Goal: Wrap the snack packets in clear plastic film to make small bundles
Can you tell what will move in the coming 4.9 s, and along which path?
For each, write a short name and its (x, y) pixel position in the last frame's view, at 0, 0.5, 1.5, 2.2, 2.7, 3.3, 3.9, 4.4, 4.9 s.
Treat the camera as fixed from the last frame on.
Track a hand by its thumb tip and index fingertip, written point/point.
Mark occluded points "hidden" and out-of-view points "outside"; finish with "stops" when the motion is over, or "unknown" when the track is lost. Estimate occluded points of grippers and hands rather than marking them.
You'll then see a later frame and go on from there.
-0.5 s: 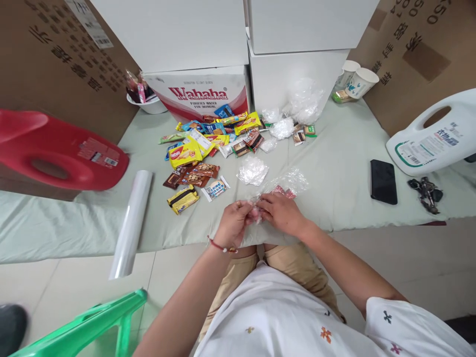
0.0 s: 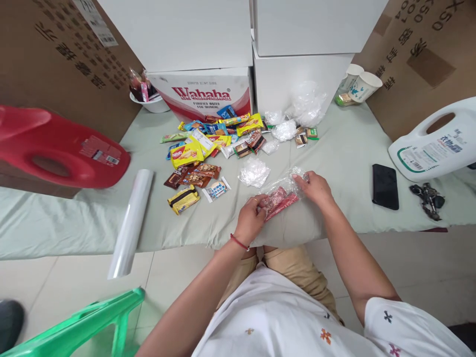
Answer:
red snack packet in clear plastic film: (278, 201) (276, 201) (279, 202) (275, 212) (283, 212) (268, 215) (343, 164) (337, 106) (337, 106)
left hand: (262, 210)/(268, 197) (264, 209)/(272, 200) (273, 205)/(275, 196) (276, 220)/(269, 208) (268, 204)/(268, 185) (276, 205)/(266, 202) (243, 211)/(243, 208) (209, 230)/(190, 249) (255, 186)/(242, 184)
right hand: (294, 176)/(301, 181) (283, 182)/(283, 187) (263, 247)/(264, 218) (279, 217)/(274, 206) (300, 213)/(292, 208) (264, 231)/(264, 218) (343, 161)/(351, 169) (275, 157)/(270, 138) (261, 180)/(264, 181)

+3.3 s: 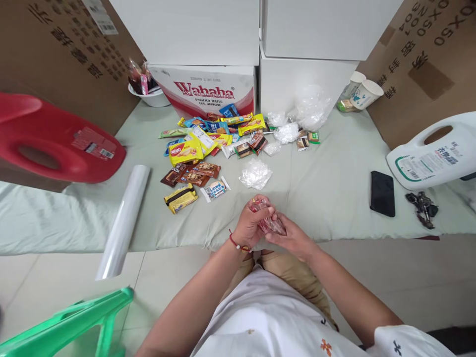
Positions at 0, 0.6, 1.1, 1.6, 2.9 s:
red snack packet in clear plastic film: (269, 217) (343, 170) (341, 112) stops
folded whitish plastic sheet: (256, 175) (256, 175) (256, 175) (261, 180) (265, 201)
left hand: (278, 209)/(267, 204) (244, 213)/(243, 210) (208, 230)/(187, 250) (257, 188)/(243, 184) (243, 200)/(237, 205)
right hand: (264, 234)/(265, 220) (344, 166)/(352, 175) (278, 159)/(273, 139) (263, 182)/(265, 183) (283, 187)/(282, 196)

